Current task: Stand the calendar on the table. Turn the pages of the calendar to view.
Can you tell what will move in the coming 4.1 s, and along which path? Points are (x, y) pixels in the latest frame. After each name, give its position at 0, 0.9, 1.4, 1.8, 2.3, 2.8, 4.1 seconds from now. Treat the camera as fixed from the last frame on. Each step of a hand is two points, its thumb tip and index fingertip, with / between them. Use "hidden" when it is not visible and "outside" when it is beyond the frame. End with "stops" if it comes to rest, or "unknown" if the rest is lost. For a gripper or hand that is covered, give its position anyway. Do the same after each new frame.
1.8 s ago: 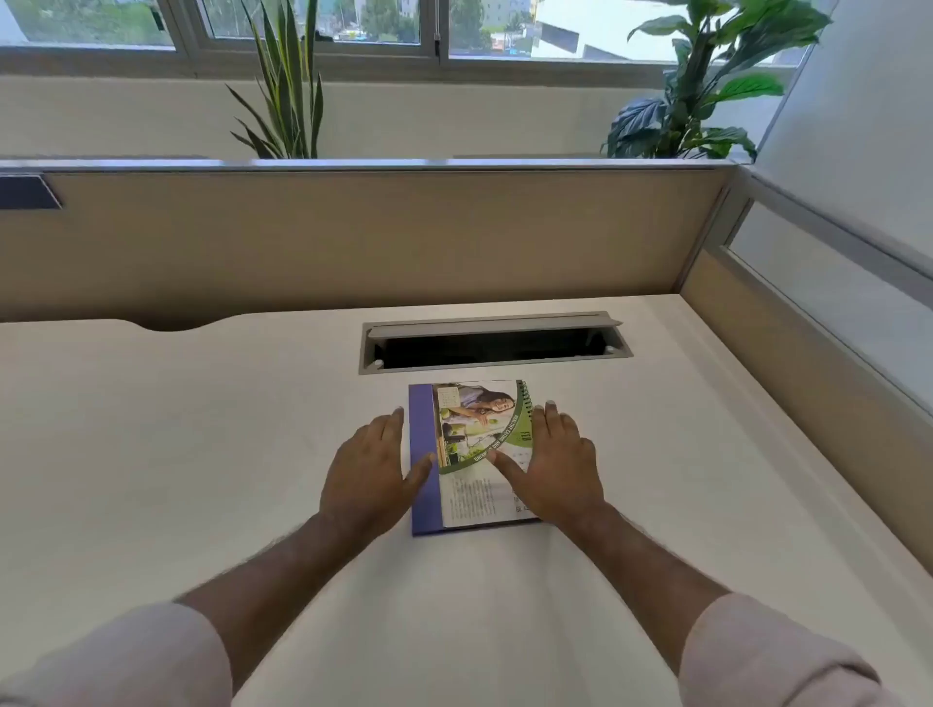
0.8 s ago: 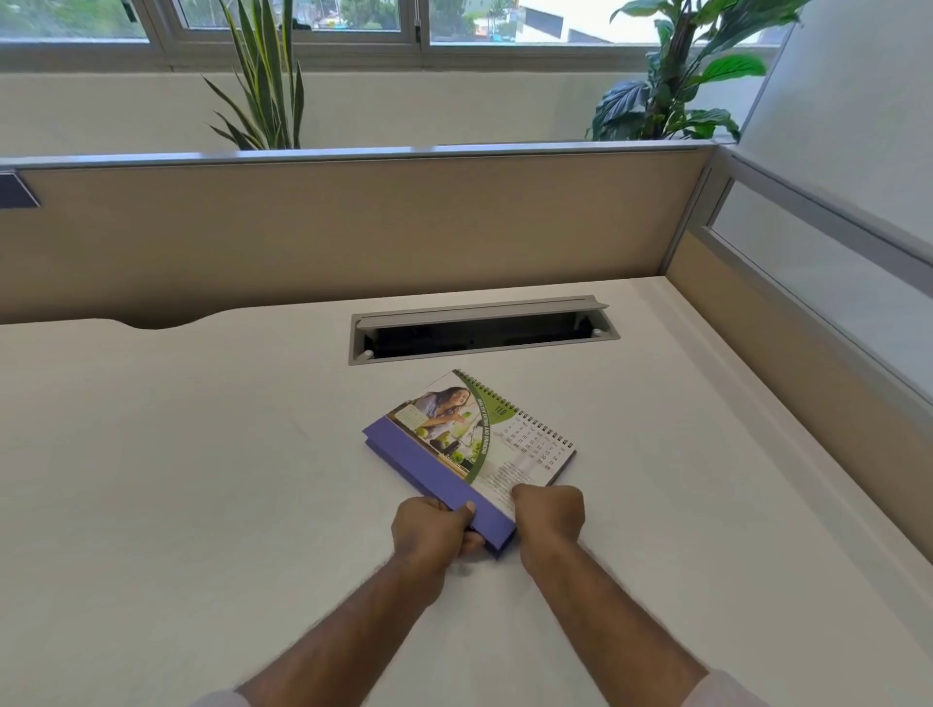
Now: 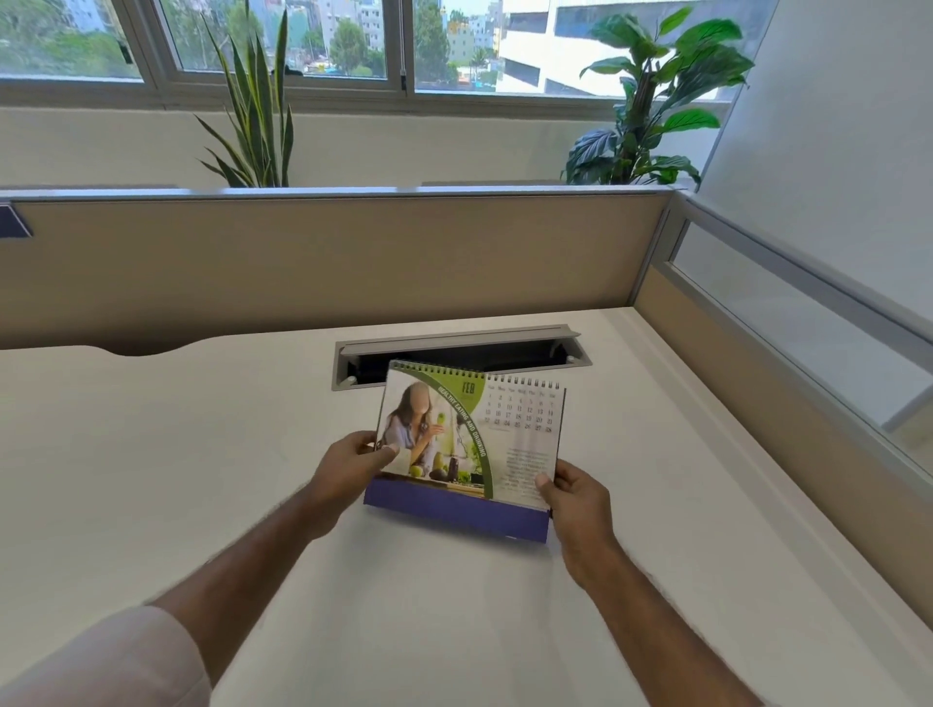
spiral desk calendar with purple base: (466, 450) (488, 446) (488, 447) (488, 449) stops
left hand: (393, 447)/(382, 441) (419, 483)/(404, 459) (419, 480)/(388, 449) (405, 474)/(386, 464) (410, 472)/(391, 490) (400, 473)/(382, 487) (397, 384)/(404, 375)
right hand: (540, 478)/(536, 462) (559, 499)/(547, 484) (555, 495)/(550, 473) (573, 498)/(576, 492) (558, 496)/(572, 502) (565, 505)/(565, 517) (581, 407)/(580, 404)

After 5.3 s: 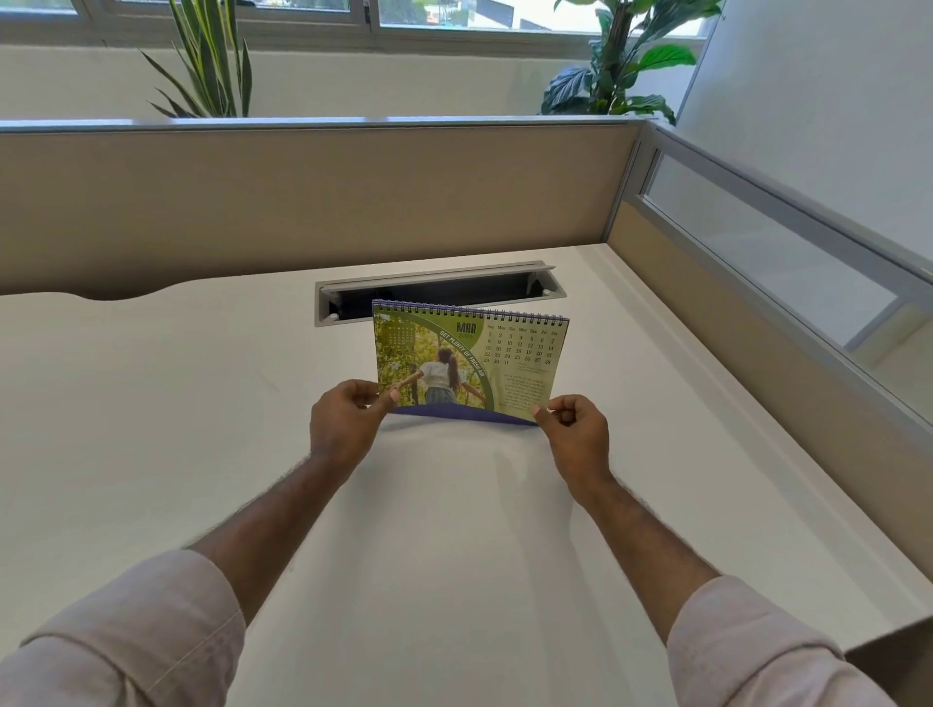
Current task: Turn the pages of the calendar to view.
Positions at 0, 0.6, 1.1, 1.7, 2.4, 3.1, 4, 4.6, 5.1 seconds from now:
left hand: (395, 388)/(379, 393) (385, 392)/(369, 388) (372, 375)/(372, 390) (363, 277)/(386, 281) (377, 296)/(388, 301) (402, 377)/(377, 364) (389, 382)/(379, 392) (379, 367)/(376, 383) (312, 267)/(381, 292)
right hand: (536, 410)/(549, 414) (537, 417)/(549, 416) (553, 400)/(551, 399) (579, 294)/(557, 286) (560, 322)/(552, 323) (544, 392)/(552, 384) (546, 407)/(550, 417) (559, 399)/(556, 400) (624, 288)/(573, 302)

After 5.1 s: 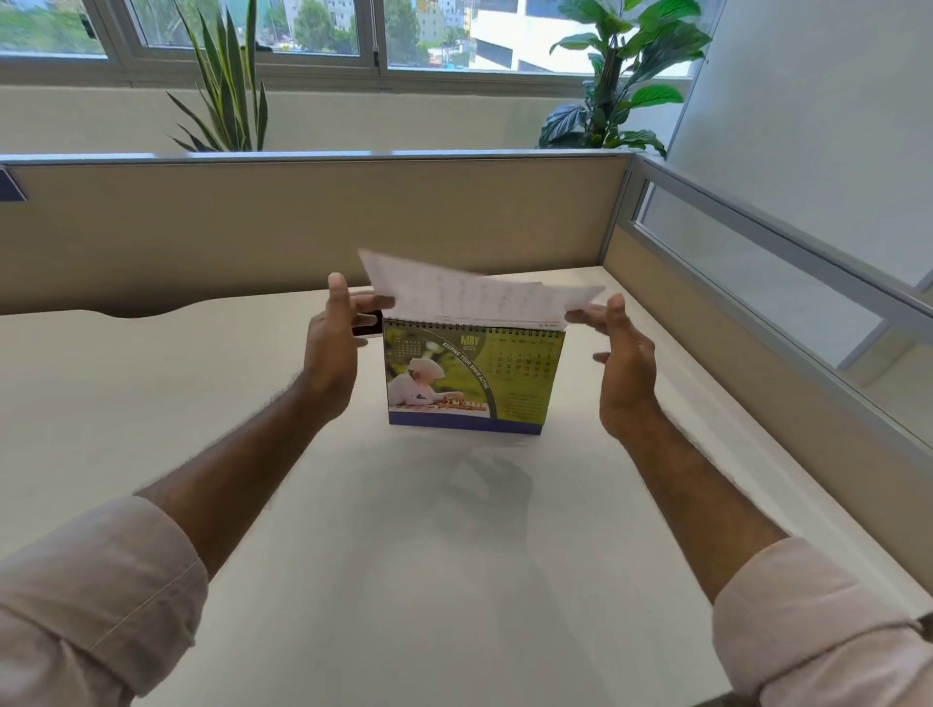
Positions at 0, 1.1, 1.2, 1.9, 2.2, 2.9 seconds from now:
left hand: (334, 282)/(394, 305) (387, 340)/(374, 343) (391, 357)/(380, 362) (395, 385)/(374, 374) (392, 385)/(377, 380) (352, 285)/(390, 310)
right hand: (615, 300)/(570, 315) (563, 358)/(560, 364) (560, 375)/(558, 380) (551, 410)/(560, 395) (553, 415)/(548, 402) (607, 316)/(568, 336)

